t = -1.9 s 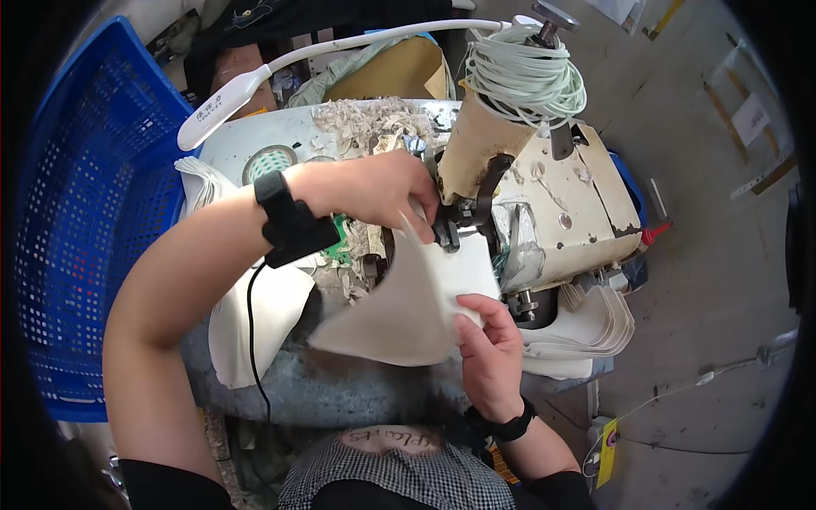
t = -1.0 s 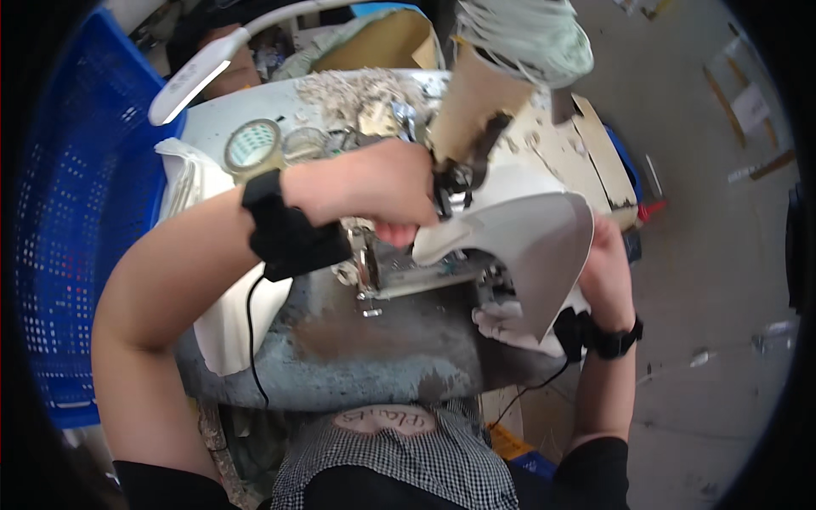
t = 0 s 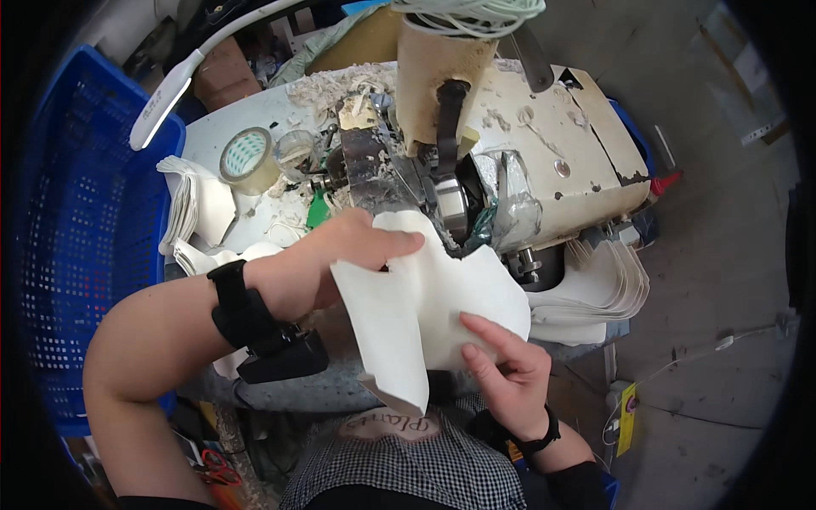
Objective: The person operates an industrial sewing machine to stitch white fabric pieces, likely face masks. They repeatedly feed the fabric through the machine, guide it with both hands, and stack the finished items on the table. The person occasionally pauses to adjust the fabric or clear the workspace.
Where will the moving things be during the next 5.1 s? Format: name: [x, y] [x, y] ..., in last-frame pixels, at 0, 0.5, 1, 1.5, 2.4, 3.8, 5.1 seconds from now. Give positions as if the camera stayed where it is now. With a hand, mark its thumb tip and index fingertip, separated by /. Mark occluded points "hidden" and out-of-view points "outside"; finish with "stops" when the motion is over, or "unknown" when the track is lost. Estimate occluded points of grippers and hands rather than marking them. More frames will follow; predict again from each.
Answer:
white fabric piece: [427, 300] [444, 281] [358, 278] [361, 258] [494, 213] [610, 299] [591, 333]
left hand: [426, 238]/[417, 267] [400, 262]/[397, 252] [349, 218]/[341, 206] [387, 198]/[374, 190] [399, 210]/[380, 224] [466, 329]/[466, 313] [551, 342]/[581, 296]
right hand: [466, 352]/[465, 318] [474, 384]/[469, 338] [367, 459]/[343, 338] [361, 456]/[354, 316] [543, 231]/[543, 179] [640, 355]/[662, 342] [600, 337]/[601, 338]

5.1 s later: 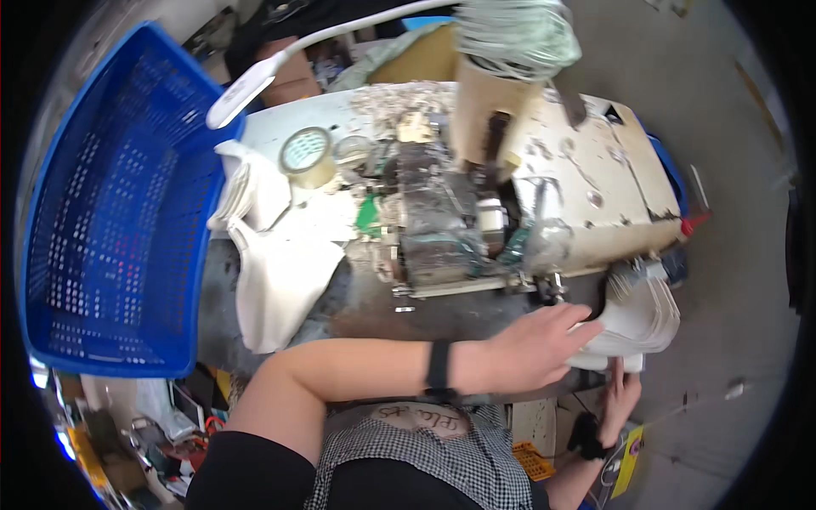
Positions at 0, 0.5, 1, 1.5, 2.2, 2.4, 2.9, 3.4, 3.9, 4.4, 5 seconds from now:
white fabric piece: [283, 278] [283, 278] [284, 261] [294, 268] [366, 365] [400, 338] [419, 297] [505, 310] [389, 301] [390, 258] [479, 275]
left hand: [565, 363]/[598, 321] [256, 319]/[249, 294] [292, 326]/[280, 302] [297, 315]/[291, 306] [341, 309]/[360, 281] [394, 289]/[394, 268] [412, 226]/[400, 240] [475, 272]/[461, 260] [401, 258]/[398, 240] [405, 214]/[402, 199] [447, 212]/[440, 207]
right hand: [615, 368]/[616, 370] [364, 343]/[371, 296] [333, 308]/[345, 269] [332, 298]/[339, 279] [450, 358]/[453, 327] [471, 328]/[472, 304] [472, 286]/[467, 283] [554, 284]/[563, 273] [441, 352]/[422, 342] [411, 302]/[380, 295] [500, 302]/[506, 268]

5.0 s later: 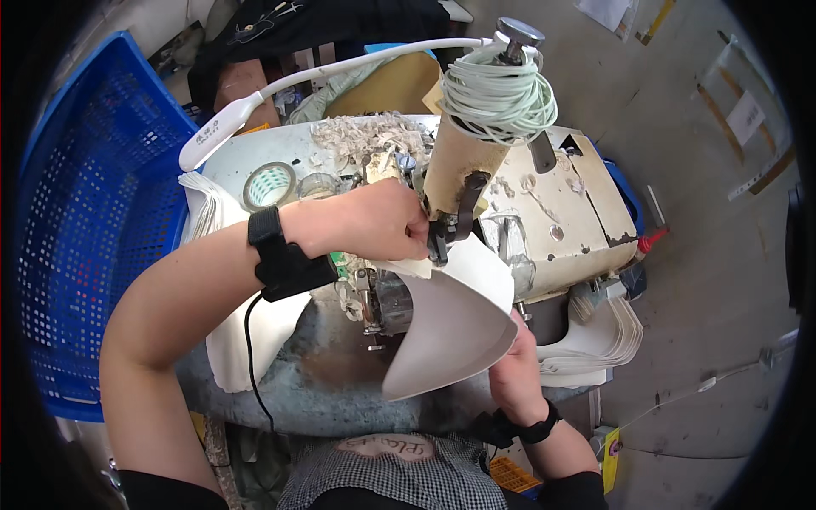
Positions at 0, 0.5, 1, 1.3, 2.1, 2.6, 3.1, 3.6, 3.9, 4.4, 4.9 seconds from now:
white fabric piece: [453, 312] [491, 289] [490, 355] [433, 355] [451, 329] [389, 329] [385, 300] [476, 277] [570, 272] [468, 363] [460, 346]
left hand: [420, 254]/[411, 248] [419, 260]/[399, 259] [471, 295]/[462, 362] [446, 315]/[427, 345] [442, 268]/[426, 311] [377, 282]/[372, 269] [401, 250]/[391, 240] [420, 259]/[399, 270] [466, 347]/[414, 355] [385, 314]/[389, 341] [406, 303]/[387, 319]
right hand: [472, 335]/[476, 303] [510, 299]/[513, 265] [567, 371]/[587, 326] [474, 398]/[485, 369] [497, 374]/[501, 349] [395, 412]/[380, 387] [372, 373]/[355, 352] [516, 335]/[518, 321] [591, 332]/[607, 318] [440, 431]/[445, 422] [442, 394]/[458, 393]

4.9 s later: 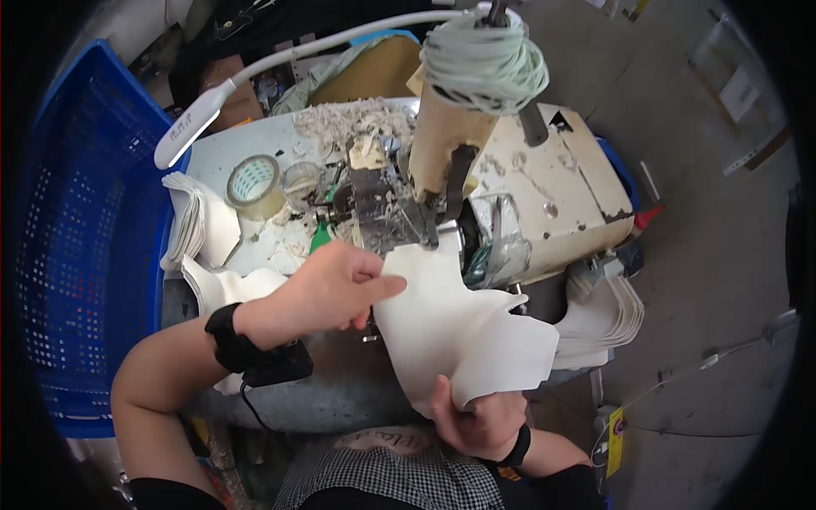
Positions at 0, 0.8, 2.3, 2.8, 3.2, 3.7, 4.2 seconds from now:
white fabric piece: [456, 329] [646, 352] hidden hidden hidden hidden hidden
white fabric piece: [236, 288] [236, 288] [262, 318] [323, 405] [384, 343] [435, 321] [435, 353]
left hand: [398, 287]/[380, 305] [226, 330]/[215, 304] [243, 359]/[240, 349] [228, 309]/[255, 280] [379, 283]/[372, 281] [420, 249]/[402, 262] [408, 322]/[408, 304]
right hand: [441, 380]/[458, 378] [636, 376]/[638, 368] [291, 309]/[299, 303] [384, 380]/[368, 328] [439, 320]/[441, 315] [484, 283]/[486, 278] [510, 357]/[572, 295]

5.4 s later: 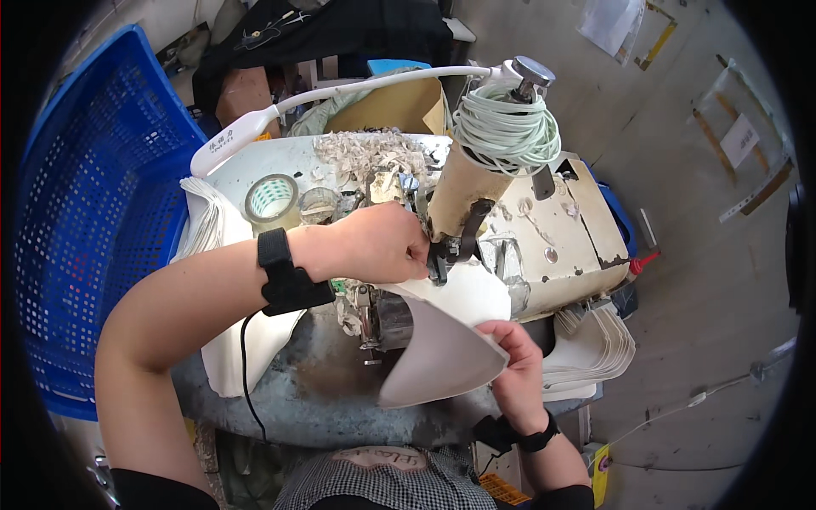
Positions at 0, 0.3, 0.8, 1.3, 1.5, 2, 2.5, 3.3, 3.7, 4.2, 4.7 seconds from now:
white fabric piece: [444, 329] [493, 299] [461, 374] [421, 352] [451, 346] [415, 340] [372, 325] [447, 319] [480, 283] [536, 373] [441, 367]
left hand: [420, 274]/[413, 266] [421, 278]/[407, 278] [464, 328]/[466, 344] [430, 302]/[409, 332] [455, 292]/[431, 335] [387, 304]/[384, 287] [376, 272]/[372, 264] [426, 277]/[420, 271] [418, 275]/[402, 287] [445, 347]/[427, 366] [384, 312]/[364, 327]
right hand: [475, 352]/[479, 328] [513, 300]/[517, 270] [527, 413]/[521, 395] [460, 402]/[462, 375] [488, 390]/[491, 365] [423, 481]/[416, 402] [342, 483]/[340, 363] [432, 394]/[499, 370] [541, 318]/[542, 290] [526, 448]/[530, 433] [426, 431]/[440, 432]

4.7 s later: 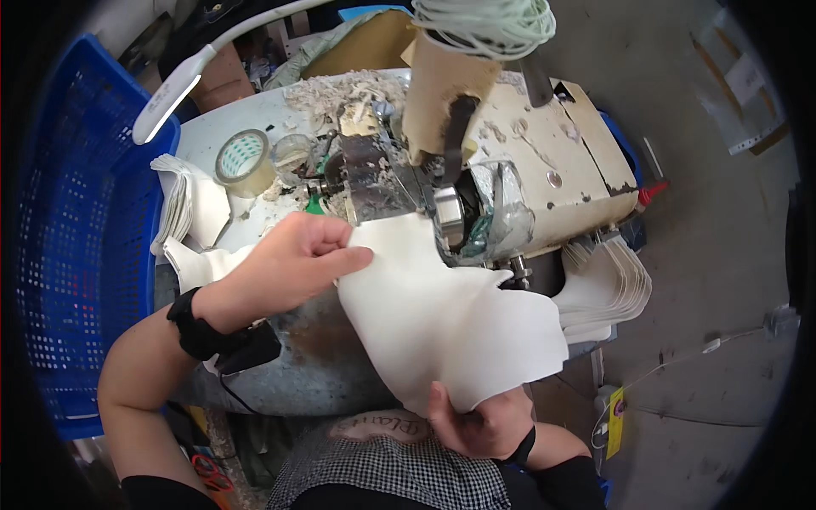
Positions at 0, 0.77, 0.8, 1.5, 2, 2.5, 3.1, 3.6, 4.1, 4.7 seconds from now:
white fabric piece: [440, 316] [681, 349] [681, 351] [597, 333] [586, 339] hidden hidden hidden hidden hidden
white fabric piece: [210, 264] [210, 264] [210, 264] [210, 264] [210, 264] [210, 264] [210, 264] [248, 283] [264, 286] [356, 387]
left hand: [367, 257]/[347, 278] [552, 345]/[577, 292] [551, 343]/[575, 290] [553, 337]/[570, 300] [538, 335]/[565, 283] [345, 350]/[345, 327] [196, 332]/[180, 303] [228, 330]/[223, 313] [241, 343]/[233, 334] [256, 324]/[266, 272]
right hand: [430, 392]/[446, 392] [663, 379]/[664, 361] [663, 383]/[665, 364] [580, 337]/[590, 328] [644, 352]/[645, 350] [447, 191]/[456, 180] [533, 121]/[533, 101] [302, 355]/[311, 315] [297, 278]/[310, 273] [419, 351]/[416, 294]

